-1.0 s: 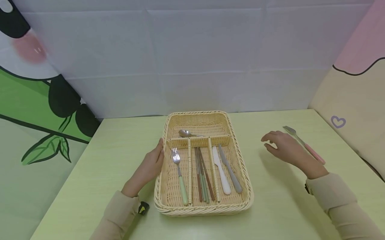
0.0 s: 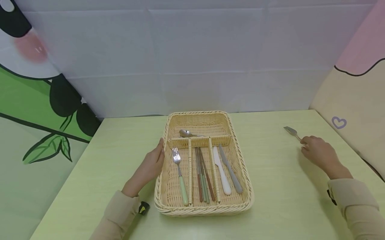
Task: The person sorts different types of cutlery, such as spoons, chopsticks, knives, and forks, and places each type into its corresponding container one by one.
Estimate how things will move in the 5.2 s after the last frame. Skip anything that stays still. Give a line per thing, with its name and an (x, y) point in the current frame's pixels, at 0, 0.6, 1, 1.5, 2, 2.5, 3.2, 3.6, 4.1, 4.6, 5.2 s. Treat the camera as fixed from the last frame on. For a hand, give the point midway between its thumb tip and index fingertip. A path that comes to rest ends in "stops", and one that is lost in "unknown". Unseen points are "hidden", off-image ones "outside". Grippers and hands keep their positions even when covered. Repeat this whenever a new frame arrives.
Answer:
pink-handled fork: (301, 141) (305, 144) (305, 145) (304, 145) (303, 147) (300, 146) (294, 142) (286, 139) (275, 134) (264, 132) (239, 140)
right hand: (295, 145) (303, 149) (304, 150) (305, 155) (306, 157) (302, 156) (295, 154) (289, 152) (279, 150) (267, 150) (248, 153)

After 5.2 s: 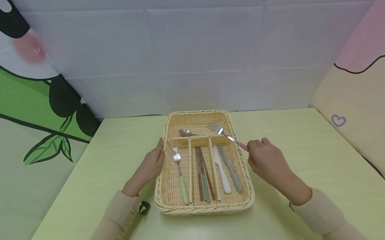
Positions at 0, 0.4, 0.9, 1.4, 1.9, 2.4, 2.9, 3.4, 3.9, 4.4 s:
pink-handled fork: (238, 142) (224, 148) (213, 152) (203, 156) (198, 156) (191, 155) (186, 160) (181, 166) (179, 170) (179, 173)
right hand: (248, 152) (236, 157) (222, 160) (209, 160) (200, 161) (194, 165) (184, 172) (181, 179) (175, 190) (176, 194)

